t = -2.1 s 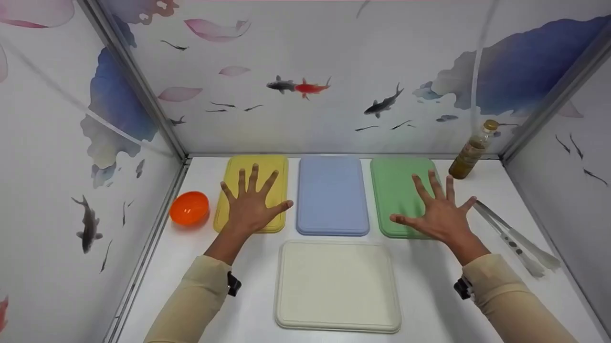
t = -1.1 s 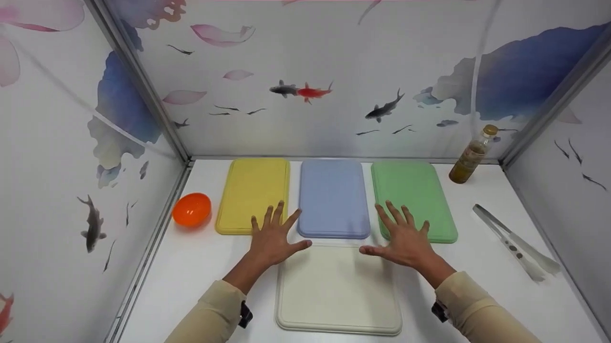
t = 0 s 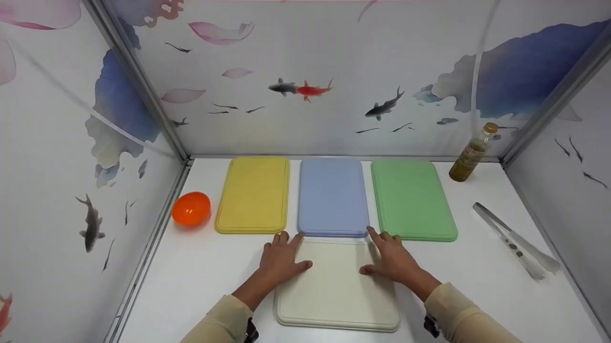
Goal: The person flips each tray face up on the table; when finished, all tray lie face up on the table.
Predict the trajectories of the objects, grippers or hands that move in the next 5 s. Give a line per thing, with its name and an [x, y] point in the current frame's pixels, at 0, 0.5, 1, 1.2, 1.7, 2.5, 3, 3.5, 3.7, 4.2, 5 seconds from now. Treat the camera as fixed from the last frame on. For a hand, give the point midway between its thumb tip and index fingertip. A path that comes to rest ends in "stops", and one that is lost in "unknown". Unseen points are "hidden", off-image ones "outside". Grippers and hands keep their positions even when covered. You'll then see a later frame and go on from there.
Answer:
cream tray: [336, 285] [336, 284] [336, 280] [336, 275] [331, 265] [329, 257] [330, 251] [332, 249] stops
left hand: [311, 248] [310, 242] [305, 235] [302, 228] [297, 211] [302, 200] [318, 190] [329, 186] [334, 186] [342, 185] [347, 189]
right hand: [369, 249] [374, 250] [374, 249] [374, 247] [373, 244] [362, 241] [352, 240] [346, 240] [344, 240] [340, 245] [339, 232]

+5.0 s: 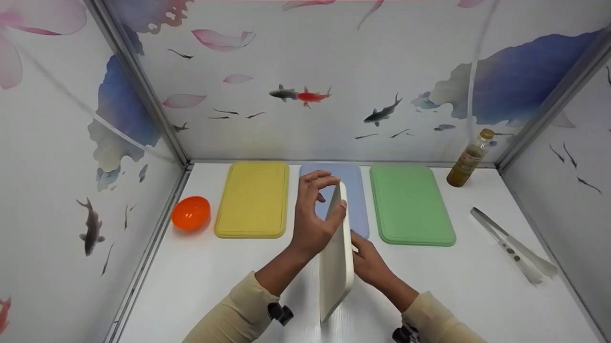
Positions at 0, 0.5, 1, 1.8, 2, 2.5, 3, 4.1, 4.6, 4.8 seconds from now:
cream tray: [337, 252] [338, 253] [344, 255] [347, 255] [346, 252] [343, 250] [335, 250] [333, 277] [335, 287] [334, 287]
left hand: [347, 192] [350, 192] [351, 219] [338, 238] [334, 234] [328, 230] [320, 228] [319, 252] [321, 263] [321, 263]
right hand: [339, 236] [355, 191] [352, 193] [365, 193] [373, 192] [379, 192] [374, 201] [371, 242] [371, 253] [370, 255]

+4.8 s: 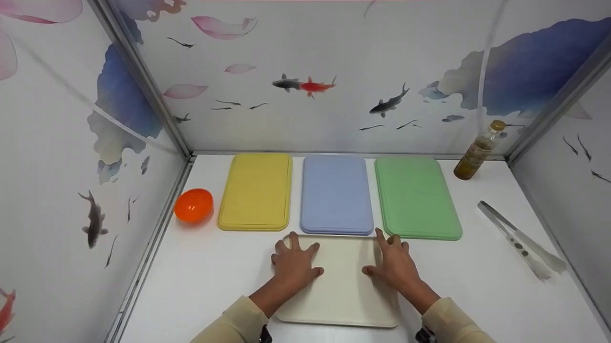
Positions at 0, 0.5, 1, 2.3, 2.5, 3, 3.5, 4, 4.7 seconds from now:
yellow tray: [256, 191] [256, 191] [256, 191] [255, 188] [255, 186] [256, 178] [261, 170] [265, 167] [271, 163]
left hand: [324, 256] [314, 242] [266, 212] [242, 202] [241, 198] [242, 187] [260, 183] [272, 182] [285, 181]
right hand: [374, 248] [370, 246] [334, 216] [282, 223] [282, 223] [281, 223] [279, 222] [288, 214] [280, 178]

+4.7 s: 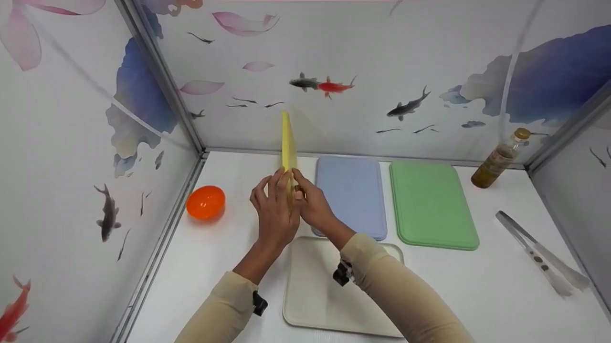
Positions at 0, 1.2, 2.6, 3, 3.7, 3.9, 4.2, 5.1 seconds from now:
yellow tray: [288, 164] [302, 164] [283, 170] [277, 183] [269, 195] stops
left hand: [301, 183] [303, 197] [280, 201] [271, 205] [266, 214] stops
right hand: [295, 179] [308, 166] [309, 185] [303, 203] [293, 214] [294, 214] [293, 215] [301, 216]

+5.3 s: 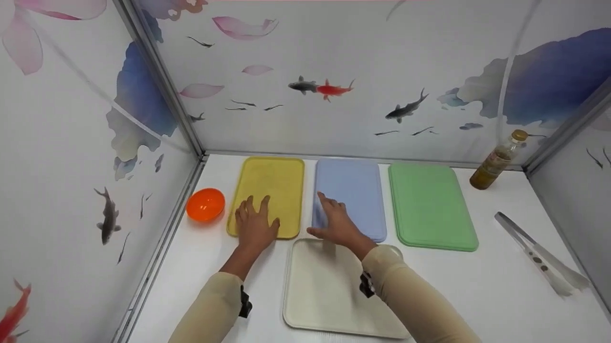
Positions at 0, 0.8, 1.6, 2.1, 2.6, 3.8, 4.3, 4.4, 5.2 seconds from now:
blue tray: [349, 199] [349, 199] [349, 199] [348, 190] [349, 178] [350, 171] [360, 165] [361, 165] [364, 168]
left hand: [279, 209] [327, 208] [336, 212] [337, 200] [342, 189] [362, 181] [366, 175] [363, 174] [366, 196]
right hand: [317, 212] [374, 215] [375, 220] [372, 213] [374, 207] [366, 202] [368, 167] [367, 166] [375, 165]

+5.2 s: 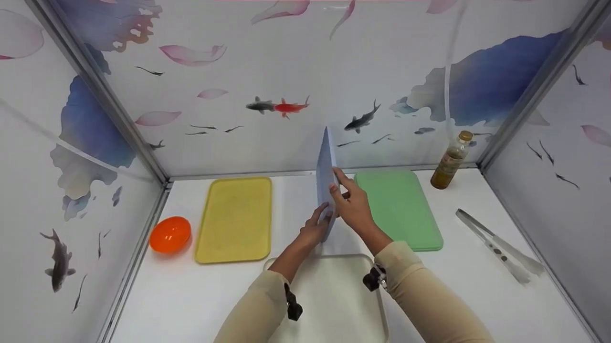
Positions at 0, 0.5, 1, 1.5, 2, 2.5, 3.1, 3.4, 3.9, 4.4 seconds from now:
blue tray: [327, 181] [324, 181] [320, 177] [316, 173] [313, 172] [316, 187] [314, 205] stops
left hand: [332, 208] [331, 207] [326, 204] [319, 202] [309, 199] [305, 201] [299, 209] [300, 212] [301, 216] [339, 208]
right hand: [335, 177] [340, 177] [339, 173] [337, 172] [334, 192] [337, 207] [337, 220] [337, 226] [337, 227] [377, 216]

